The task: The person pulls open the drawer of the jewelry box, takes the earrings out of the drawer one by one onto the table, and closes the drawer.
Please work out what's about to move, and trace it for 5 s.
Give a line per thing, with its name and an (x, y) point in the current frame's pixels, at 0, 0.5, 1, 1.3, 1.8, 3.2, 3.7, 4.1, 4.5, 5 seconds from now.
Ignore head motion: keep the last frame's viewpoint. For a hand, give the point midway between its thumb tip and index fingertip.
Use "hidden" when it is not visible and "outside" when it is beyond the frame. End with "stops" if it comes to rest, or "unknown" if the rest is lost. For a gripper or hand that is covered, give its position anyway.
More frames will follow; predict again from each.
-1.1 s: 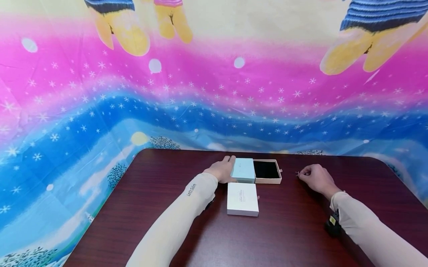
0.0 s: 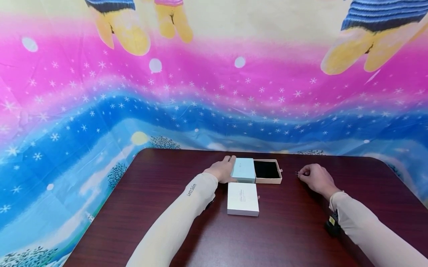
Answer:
right hand: (302, 176) (303, 176) (304, 174) (304, 171) (303, 168) (294, 168) (292, 169) (290, 170) (288, 171) (285, 172)

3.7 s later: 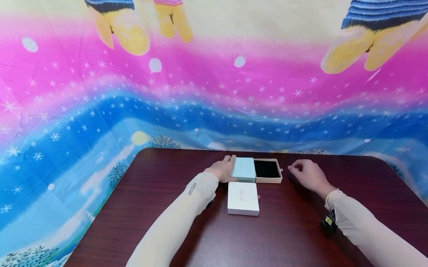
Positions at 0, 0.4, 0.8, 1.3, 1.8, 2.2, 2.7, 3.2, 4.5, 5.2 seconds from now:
right hand: (292, 168) (291, 170) (288, 171) (285, 171) stops

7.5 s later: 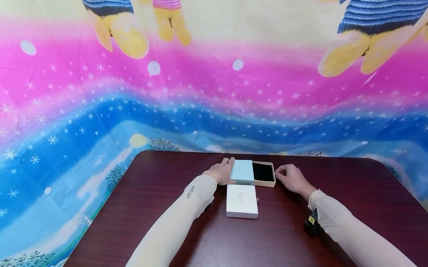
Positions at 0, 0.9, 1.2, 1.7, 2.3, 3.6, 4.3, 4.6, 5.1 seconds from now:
right hand: (278, 175) (277, 175) (276, 174) (275, 174) (275, 174) (272, 173) stops

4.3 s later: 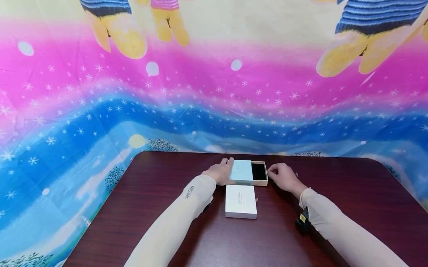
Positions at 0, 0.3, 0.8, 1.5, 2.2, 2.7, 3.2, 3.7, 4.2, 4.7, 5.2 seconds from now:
right hand: (270, 173) (269, 173) (268, 173) (267, 174) (266, 174) (265, 174) (265, 174) (264, 174) stops

